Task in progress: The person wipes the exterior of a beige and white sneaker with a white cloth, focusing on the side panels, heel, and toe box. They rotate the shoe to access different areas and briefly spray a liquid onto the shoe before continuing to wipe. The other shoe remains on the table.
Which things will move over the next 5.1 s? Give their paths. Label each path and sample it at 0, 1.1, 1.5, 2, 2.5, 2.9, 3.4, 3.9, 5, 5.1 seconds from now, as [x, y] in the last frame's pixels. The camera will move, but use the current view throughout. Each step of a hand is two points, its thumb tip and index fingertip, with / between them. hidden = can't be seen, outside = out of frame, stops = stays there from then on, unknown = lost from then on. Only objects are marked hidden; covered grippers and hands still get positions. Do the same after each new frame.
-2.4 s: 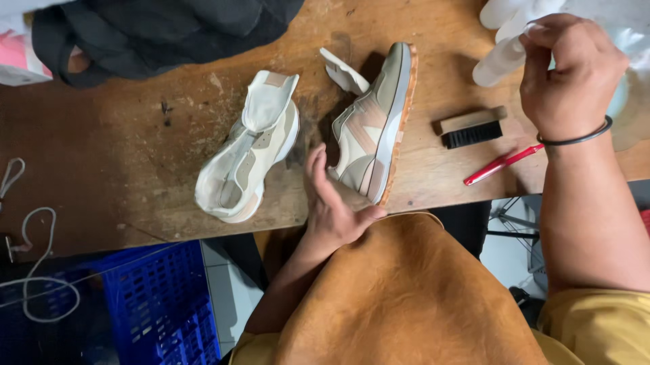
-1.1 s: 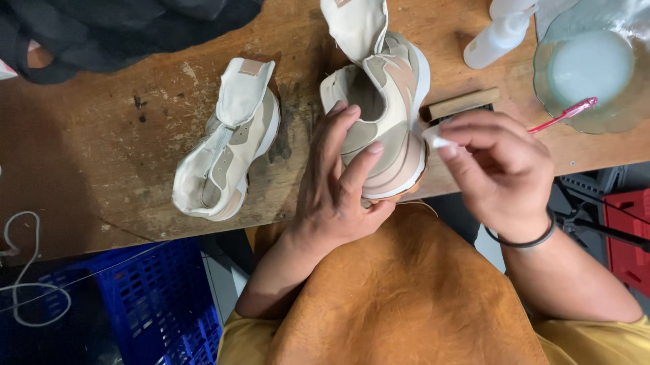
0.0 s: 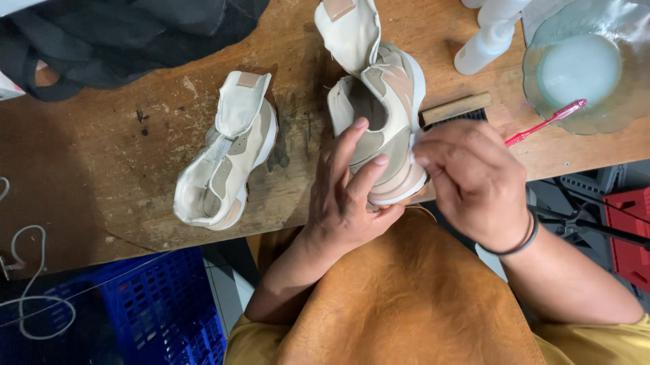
beige and white sneaker: [384, 122] [385, 125] [374, 126] stops
small white cloth: [414, 145] [416, 168] [457, 146] [430, 150] [411, 181] [400, 196] [418, 177] [407, 191] [412, 183] [407, 195]
left hand: [394, 181]/[378, 160] [411, 180]/[388, 160] [389, 186]/[361, 169] [386, 198]/[360, 181] [392, 190]/[374, 183] [390, 189]/[369, 183] [390, 194]/[363, 182] [398, 192]/[367, 183] stops
right hand: [426, 153]/[415, 152] [417, 181]/[418, 171] [472, 136]/[463, 138] [442, 150]/[440, 153] [425, 182]/[414, 181] [419, 214]/[399, 210] [427, 175]/[422, 172] [430, 208]/[411, 200] [440, 189]/[415, 190] [431, 218]/[409, 204]

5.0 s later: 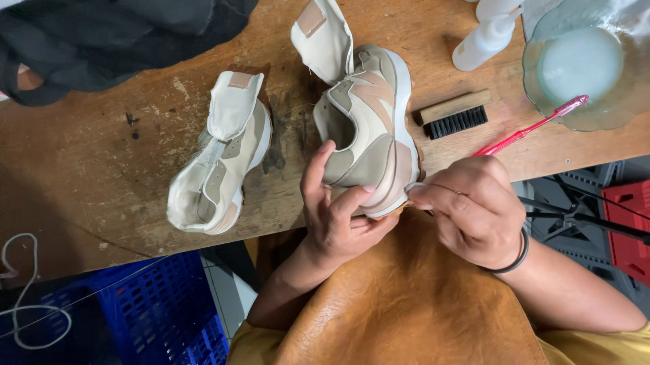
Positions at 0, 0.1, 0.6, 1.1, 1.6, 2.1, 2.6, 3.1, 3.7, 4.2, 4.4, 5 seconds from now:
beige and white sneaker: [370, 127] [372, 129] [377, 129] [373, 130] [367, 134] [366, 132] [358, 141] [359, 141] [358, 147] [349, 146] [346, 147] [346, 152]
small white cloth: [411, 189] [406, 202] [407, 202] [414, 174] [408, 179] [405, 158] [392, 180] [388, 201] [403, 155] [372, 174] [369, 177] [367, 189]
left hand: [396, 195]/[364, 189] [398, 199]/[366, 191] [404, 199]/[369, 195] [389, 196]/[369, 197] [383, 199]/[370, 197] [381, 205]/[357, 199] [360, 211]/[341, 205] [364, 213]/[343, 207] [358, 220]/[341, 216] [348, 227]/[331, 200] [347, 226]/[325, 197] [345, 231]/[321, 198]
right hand: [440, 195]/[414, 196] [431, 226]/[409, 210] [429, 213]/[405, 206] [430, 175]/[416, 178] [430, 185]/[409, 192] [419, 156]/[408, 163] [409, 185]/[394, 190] [402, 206]/[389, 213] [414, 148]/[407, 153] [384, 178]/[374, 182] [380, 188]/[371, 191] [379, 198]/[369, 204]

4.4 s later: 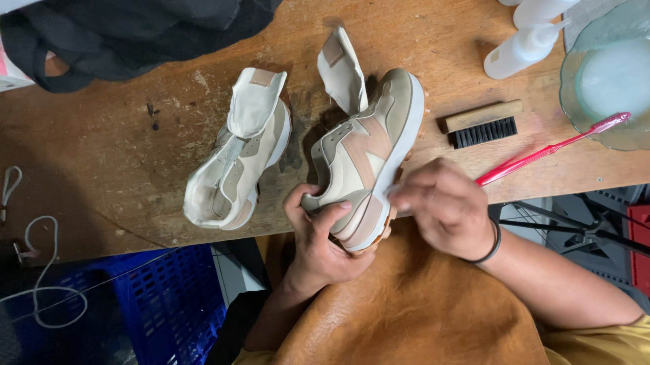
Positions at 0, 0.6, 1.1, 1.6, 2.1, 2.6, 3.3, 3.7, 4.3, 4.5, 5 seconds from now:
small white cloth: [391, 192] [388, 203] [394, 170] [386, 184] [384, 185] [383, 184] [393, 171] [385, 189] [385, 170] [383, 169] [384, 182]
right hand: [403, 204]/[392, 206] [401, 214]/[389, 218] [407, 181]/[392, 174] [393, 191]/[384, 189] [394, 195]/[382, 196] [397, 197]/[389, 199] [394, 178]/[392, 181] [388, 192]/[385, 193] [391, 180]/[388, 174] [393, 175]/[383, 174] [387, 187]/[387, 190]

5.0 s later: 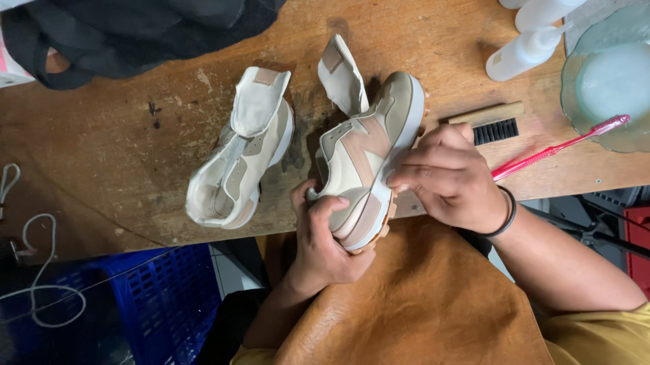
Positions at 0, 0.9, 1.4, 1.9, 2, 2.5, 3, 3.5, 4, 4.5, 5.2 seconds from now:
beige and white sneaker: [368, 156] [363, 160] [367, 164] [353, 195] [353, 193] [350, 196] [354, 196] stops
small white cloth: [390, 178] [402, 138] [398, 168] [409, 171] [396, 185] [390, 189] [399, 177] [406, 164] [389, 193] [381, 201] [403, 165]
left hand: [362, 234]/[342, 200] [356, 236]/[334, 201] [359, 237]/[343, 209] [355, 273]/[321, 242] [353, 272]/[319, 241] [346, 269]/[312, 240] [361, 269]/[318, 241] [352, 270]/[315, 241] [351, 270]/[315, 241] [360, 272]/[322, 243] [351, 269]/[319, 240]
right hand: [393, 183]/[392, 186] [415, 139]/[406, 140] [409, 184]/[397, 169] [434, 171]/[416, 178] [423, 186]/[400, 194] [418, 185]/[395, 194] [423, 185]/[405, 183] [413, 159]/[409, 162] [412, 190]/[390, 197] [398, 207]/[383, 200] [411, 160]/[404, 162]

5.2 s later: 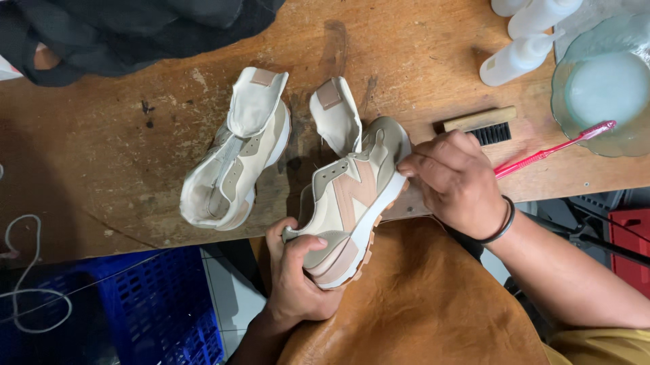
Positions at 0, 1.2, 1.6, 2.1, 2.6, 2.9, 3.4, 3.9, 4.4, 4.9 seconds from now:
beige and white sneaker: [353, 199] [336, 192] [330, 192] [326, 193] [354, 175] [338, 177] [415, 137] [408, 170] [402, 138] [415, 139]
small white cloth: [400, 167] [395, 138] [384, 148] [411, 129] [463, 162] [445, 188] [486, 193] [445, 234] [426, 209] [434, 198]
left hand: [348, 270]/[317, 242] [313, 259]/[286, 233] [314, 256]/[283, 231] [304, 257]/[278, 232] [357, 236]/[341, 186] [408, 153]/[383, 84] [400, 206]/[383, 153] [415, 244]/[404, 216] [424, 233]/[398, 184] [421, 215]/[404, 189]
right hand: [409, 162]/[402, 165] [400, 130]/[396, 136] [399, 143]/[389, 156] [412, 124]/[411, 127] [473, 153]/[460, 161] [454, 177]/[440, 182] [496, 190]/[489, 187] [466, 236]/[458, 230] [441, 208]/[433, 204] [449, 203]/[438, 198]

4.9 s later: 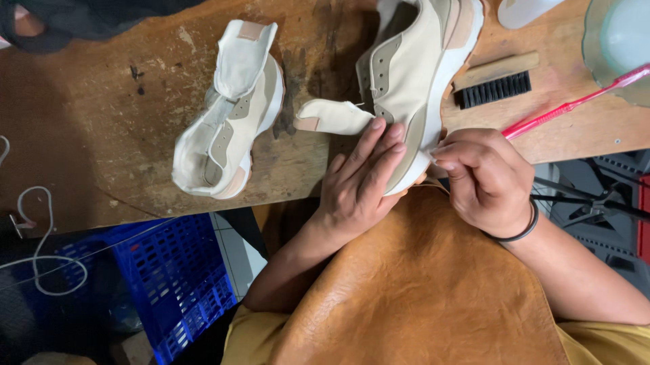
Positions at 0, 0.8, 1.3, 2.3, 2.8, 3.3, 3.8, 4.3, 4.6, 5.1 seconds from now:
small white cloth: [434, 153] [430, 150] [416, 186] [431, 177] [443, 158] [445, 158] [446, 159] [437, 173] [452, 153] [427, 180]
left hand: [421, 175]/[402, 145] [401, 174]/[415, 137] [415, 178]/[417, 147] [425, 178]/[422, 144] [426, 173]/[424, 144] [432, 174]/[424, 141] [432, 180]/[421, 141] [429, 175]/[421, 137] [423, 177]/[422, 140] [421, 181]/[414, 147]
right hand: [450, 158]/[439, 153] [432, 152]/[429, 146] [433, 195]/[422, 185] [442, 193]/[435, 171] [471, 172]/[447, 158] [478, 164]/[452, 155] [470, 181]/[448, 155] [459, 211]/[440, 174] [471, 167]/[456, 149] [453, 202]/[427, 183]

